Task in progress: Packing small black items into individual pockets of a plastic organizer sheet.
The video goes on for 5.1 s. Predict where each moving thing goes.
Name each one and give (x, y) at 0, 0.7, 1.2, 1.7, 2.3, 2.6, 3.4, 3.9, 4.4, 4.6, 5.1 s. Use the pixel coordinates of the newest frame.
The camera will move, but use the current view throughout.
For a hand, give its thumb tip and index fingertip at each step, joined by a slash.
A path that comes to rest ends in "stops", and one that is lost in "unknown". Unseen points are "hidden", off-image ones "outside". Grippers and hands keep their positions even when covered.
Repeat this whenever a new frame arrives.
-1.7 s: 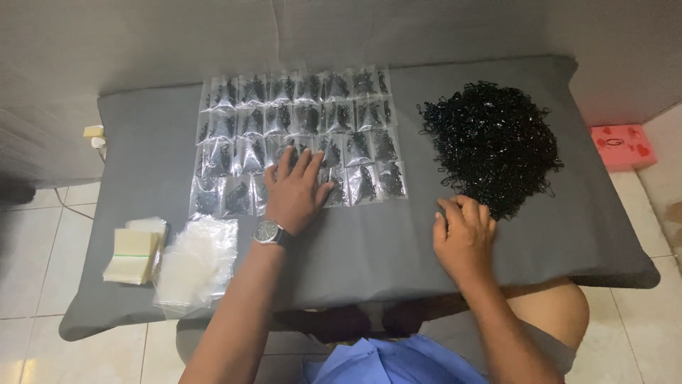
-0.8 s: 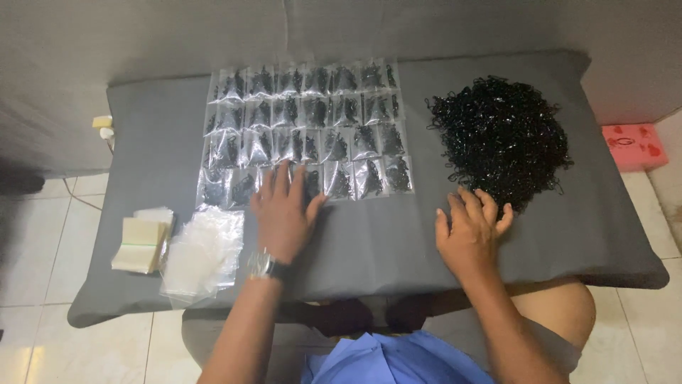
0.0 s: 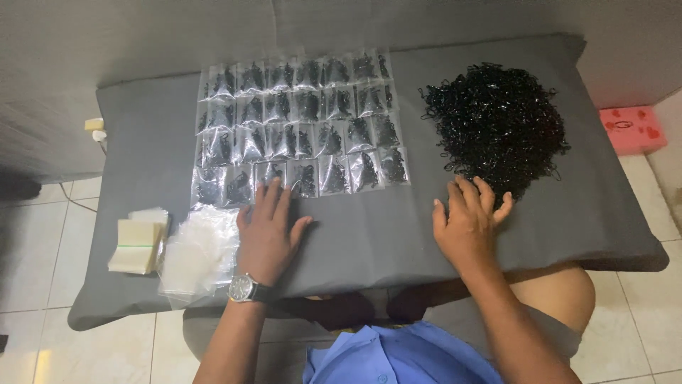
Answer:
small clear plastic bag: hidden hidden hidden hidden (167, 232) (192, 228) (340, 222) (345, 227) (354, 223) (357, 226) (370, 241)
small clear plastic bag: hidden hidden hidden hidden hidden hidden (329, 232) (311, 235) (213, 229) hidden hidden
left hand: (312, 218)/(290, 190) (325, 220)/(305, 194) (334, 225)/(314, 193) (216, 266)/(192, 253) (159, 251)/(157, 244) (184, 234)/(178, 232) (183, 243)/(164, 231) (291, 241)/(285, 225) (260, 233)/(242, 218) (351, 231)/(342, 215) (365, 230)/(365, 230)
right hand: (440, 203)/(450, 188) (451, 204)/(452, 183) (445, 207)/(444, 191) (445, 208)/(447, 188) (444, 208)/(446, 189) (442, 207)/(442, 190) (342, 242)/(347, 252) (345, 244)/(348, 253) (355, 238)/(357, 247) (356, 240)/(359, 250) (378, 237)/(382, 222)

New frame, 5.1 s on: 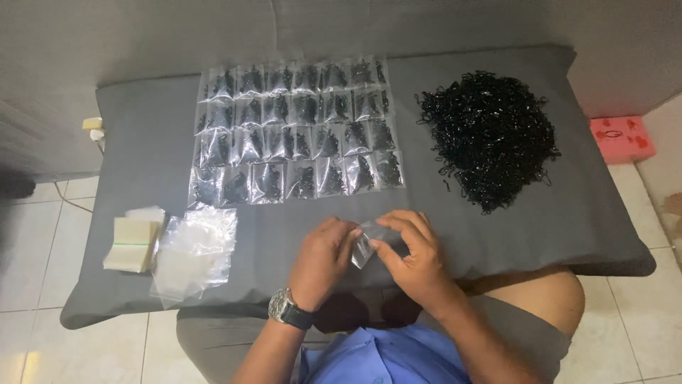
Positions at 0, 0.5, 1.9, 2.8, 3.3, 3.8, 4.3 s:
small clear plastic bag: (365, 242) (365, 250) (365, 233) (379, 198) stops
pinch of black elastic bands: hidden hidden hidden (461, 178) (390, 188) (386, 197) hidden
left hand: (360, 231)/(361, 232) (365, 238)/(365, 233) (383, 247)/(366, 193) (384, 211)/(376, 182) stops
right hand: (373, 238)/(378, 223) (377, 243)/(381, 234) (386, 247)/(376, 226) (463, 180)/(465, 177) (397, 190)/(392, 187) (406, 189)/(396, 185) (459, 174)/(460, 158)

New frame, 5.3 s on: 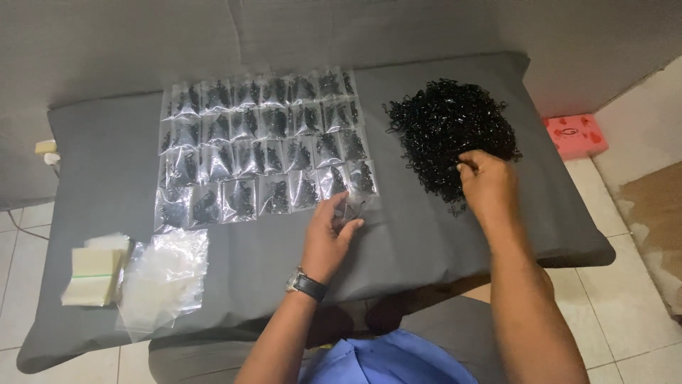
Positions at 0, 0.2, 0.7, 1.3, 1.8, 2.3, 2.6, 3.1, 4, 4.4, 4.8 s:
small clear plastic bag: (354, 208) (356, 206) (352, 209) (354, 208) (355, 208) (356, 210) (356, 211) (353, 212) (313, 214) (310, 214) (315, 217)
pinch of black elastic bands: (459, 161) (459, 163) (367, 193) hidden hidden hidden hidden hidden hidden hidden hidden
pinch of black elastic bands: hidden hidden hidden (448, 162) (429, 168) (369, 194) (364, 199) hidden hidden hidden hidden
left hand: (360, 221)/(345, 193) (361, 222)/(345, 193) (363, 223)/(348, 194) (361, 222)/(345, 193) (364, 223)/(346, 193) (365, 226)/(349, 194) (366, 227)/(349, 193) (362, 232)/(342, 194) (332, 224)/(301, 188) (327, 225)/(297, 191) (331, 229)/(303, 194)
right hand: (461, 170)/(460, 158) (462, 167)/(461, 160) (374, 194)/(368, 190) (450, 168)/(454, 160) (431, 170)/(430, 165) (375, 198)/(371, 194) (375, 197)/(371, 194) (374, 203)/(366, 195) (341, 226)/(344, 226) (343, 224)/(345, 215) (353, 200)/(353, 202)

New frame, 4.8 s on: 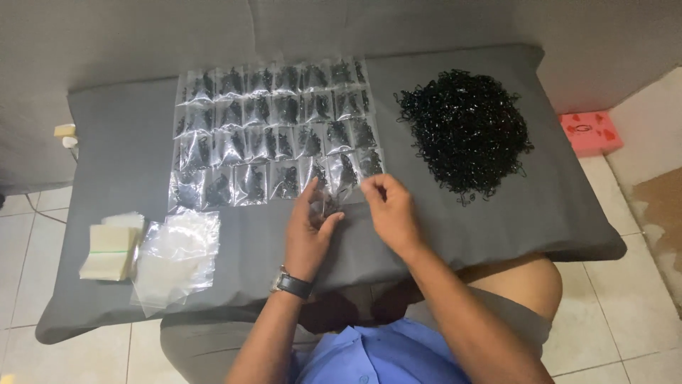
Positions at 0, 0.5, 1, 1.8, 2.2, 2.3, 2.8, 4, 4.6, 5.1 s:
small clear plastic bag: (325, 202) (329, 201) (356, 194) (361, 196) stops
pinch of black elastic bands: hidden hidden (458, 154) (377, 177) (369, 188) (368, 187) hidden hidden hidden hidden
left hand: (341, 213)/(314, 178) (345, 213)/(318, 175) (371, 207)/(349, 168) (372, 211)/(352, 171) (373, 213)/(355, 172) (375, 214)/(355, 171) (375, 216)/(354, 169) (376, 216)/(359, 175) (375, 216)/(359, 173) (374, 216)/(363, 191)
right hand: (363, 186)/(363, 188) (426, 192)/(442, 174) (460, 160)/(459, 151) (386, 179)/(379, 174) (377, 185)/(374, 183) (376, 184)/(373, 184) (374, 184)/(366, 181) (385, 179)/(380, 174) (376, 182)/(370, 182) (378, 192)/(371, 183)

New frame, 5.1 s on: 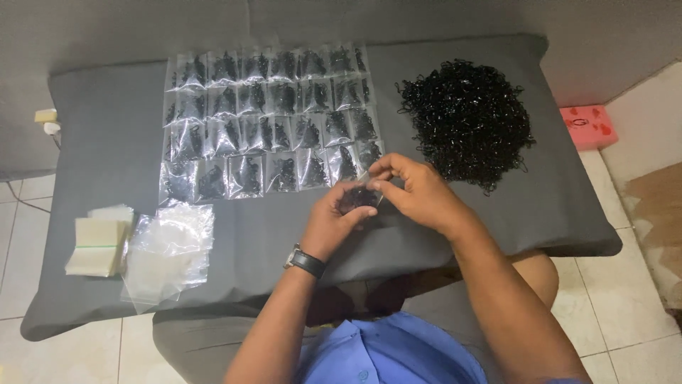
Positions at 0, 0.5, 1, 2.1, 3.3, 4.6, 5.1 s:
small clear plastic bag: (361, 195) (363, 195) (365, 193) (363, 192) (366, 195) (369, 196) (307, 165)
left hand: (374, 211)/(362, 185) (371, 205)/(361, 186) (373, 212)/(359, 174) (370, 211)/(355, 171) (369, 209)/(361, 191) (364, 201)/(361, 191) (305, 159)/(299, 154)
right hand: (379, 187)/(372, 178) (383, 186)/(377, 181) (380, 186)/(372, 177) (382, 177)/(375, 174) (446, 164)/(444, 157) (399, 196)/(397, 176) (395, 196)/(395, 179)

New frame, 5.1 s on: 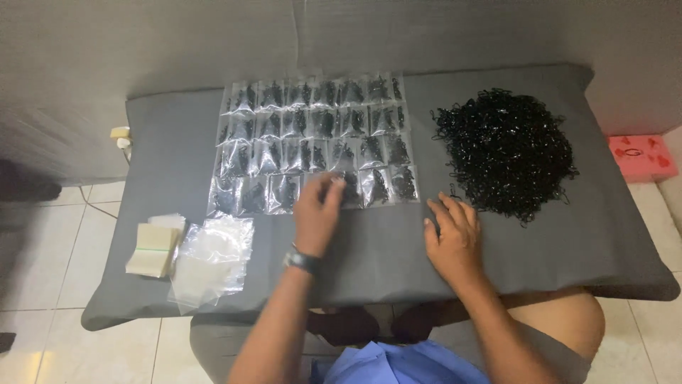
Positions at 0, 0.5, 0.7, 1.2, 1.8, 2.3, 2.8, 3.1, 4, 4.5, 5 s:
small clear plastic bag: (343, 187) (301, 152) (296, 158) stops
small clear plastic bag: hidden hidden hidden hidden hidden (212, 262) (312, 245) (380, 251) (398, 254) (381, 251) (381, 256)
left hand: (342, 181)/(337, 176) (330, 160)/(310, 143) (349, 185)/(337, 165) (356, 200)/(347, 174) (226, 281)/(212, 269) (206, 280)/(207, 272) (292, 249)/(288, 243) (366, 247)/(367, 245) (392, 250)/(391, 248) (367, 249)/(368, 251) (366, 251)/(367, 253)
right hand: (428, 221)/(429, 204) (430, 221)/(429, 206) (429, 221)/(430, 205) (422, 215)/(434, 193) (444, 213)/(452, 194) (444, 214)/(454, 195) (425, 226)/(424, 211) (395, 247)/(398, 228) (411, 245)/(412, 237) (361, 335)/(361, 309) (368, 359)/(365, 348)

